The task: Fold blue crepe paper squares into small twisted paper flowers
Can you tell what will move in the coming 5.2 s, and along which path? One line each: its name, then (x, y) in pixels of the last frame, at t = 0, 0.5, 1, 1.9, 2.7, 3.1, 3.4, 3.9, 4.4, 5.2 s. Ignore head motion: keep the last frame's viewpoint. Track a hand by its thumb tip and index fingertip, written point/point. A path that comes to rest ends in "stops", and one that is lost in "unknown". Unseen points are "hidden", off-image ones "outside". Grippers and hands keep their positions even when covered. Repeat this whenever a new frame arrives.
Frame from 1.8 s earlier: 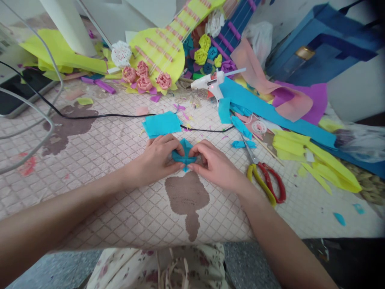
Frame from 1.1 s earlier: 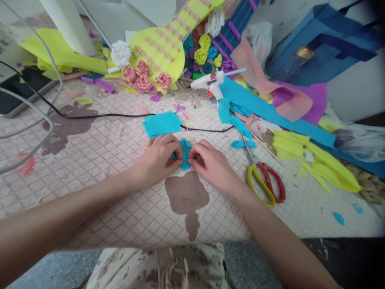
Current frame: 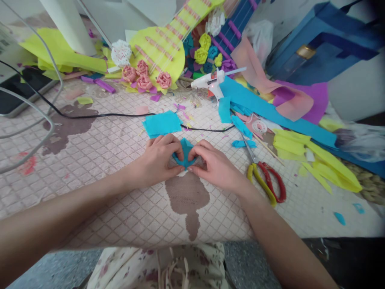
left hand: (181, 166)/(181, 161) (179, 168)/(179, 169) (180, 161)/(179, 162) (180, 157)/(180, 160) (180, 158)/(180, 161) (180, 157)/(179, 161) (180, 157)/(181, 160) (181, 163)/(180, 161) (183, 171)/(180, 160) (180, 157)/(181, 158)
right hand: (192, 167)/(191, 162) (197, 167)/(195, 167) (196, 163)/(193, 164) (191, 162)/(194, 163) (191, 160)/(194, 161) (192, 160)/(194, 162) (193, 160)/(192, 161) (191, 166)/(191, 162) (191, 169)/(190, 162) (184, 166)/(190, 161)

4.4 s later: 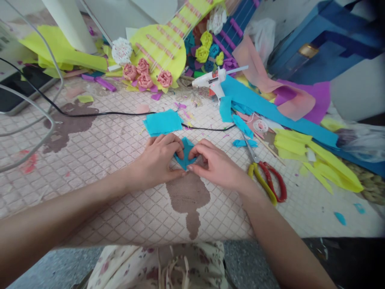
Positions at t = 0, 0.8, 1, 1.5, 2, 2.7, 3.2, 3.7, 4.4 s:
small folded blue crepe paper square: (185, 153) (185, 151) (186, 150) (187, 154) (185, 154) (185, 153) (188, 149) (182, 155) (178, 161)
left hand: (183, 170)/(180, 159) (180, 155)/(182, 157) (184, 157)/(181, 155) (184, 159)/(181, 156) (179, 153)/(172, 146) (179, 147)/(176, 146) (187, 152)/(184, 143) (173, 162)/(175, 157) (177, 154)/(168, 160)
right hand: (191, 168)/(191, 161) (185, 165)/(190, 160) (187, 165)/(191, 160) (201, 155)/(201, 153) (204, 144)/(201, 148) (191, 148)/(195, 147) (192, 141)/(197, 145) (194, 143)/(196, 137) (192, 153)/(192, 149)

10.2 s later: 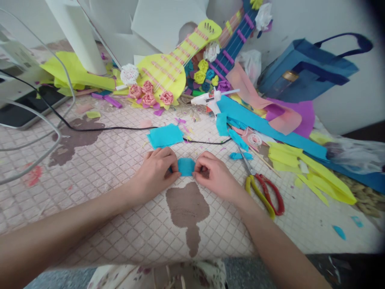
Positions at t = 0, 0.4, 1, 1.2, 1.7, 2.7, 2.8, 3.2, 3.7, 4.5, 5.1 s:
small folded blue crepe paper square: (186, 167) (186, 167) (186, 167) (186, 167) (185, 166) (186, 168) (187, 168) (185, 168) (184, 171) (182, 163) (185, 176)
left hand: (175, 172)/(175, 174) (176, 171)/(175, 174) (176, 171)/(175, 174) (176, 171)/(175, 173) (178, 172)/(180, 175) (180, 171)/(177, 166) (181, 169)/(178, 164) (177, 163)/(178, 158) (178, 166)/(179, 164) (180, 159)/(174, 161) (187, 154)/(184, 163)
right hand: (198, 174)/(199, 176) (197, 174)/(199, 176) (196, 172)/(199, 176) (196, 173)/(199, 176) (196, 173)/(194, 175) (199, 169)/(200, 168) (200, 164)/(201, 165) (199, 168)/(199, 166) (199, 162)/(199, 159) (203, 151)/(202, 146) (192, 169)/(188, 160)

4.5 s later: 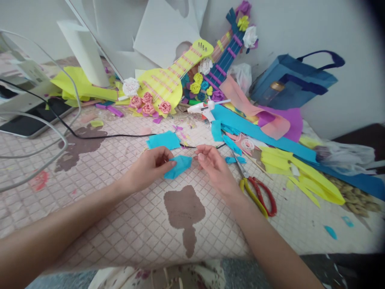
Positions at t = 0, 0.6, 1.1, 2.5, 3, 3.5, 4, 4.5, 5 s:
small folded blue crepe paper square: (179, 167) (182, 179) (184, 170) (181, 168) (181, 169) (182, 168) stops
left hand: (177, 164)/(172, 165) (183, 158)/(181, 167) (180, 164)/(175, 167) (169, 161)/(172, 161) (174, 177)/(176, 174) (174, 171)/(175, 174) (174, 170)/(173, 173) stops
right hand: (198, 156)/(197, 151) (188, 173)/(185, 165) (189, 170)/(189, 161) (198, 165)/(195, 161) (192, 173)/(189, 174) (193, 172)/(190, 172) stops

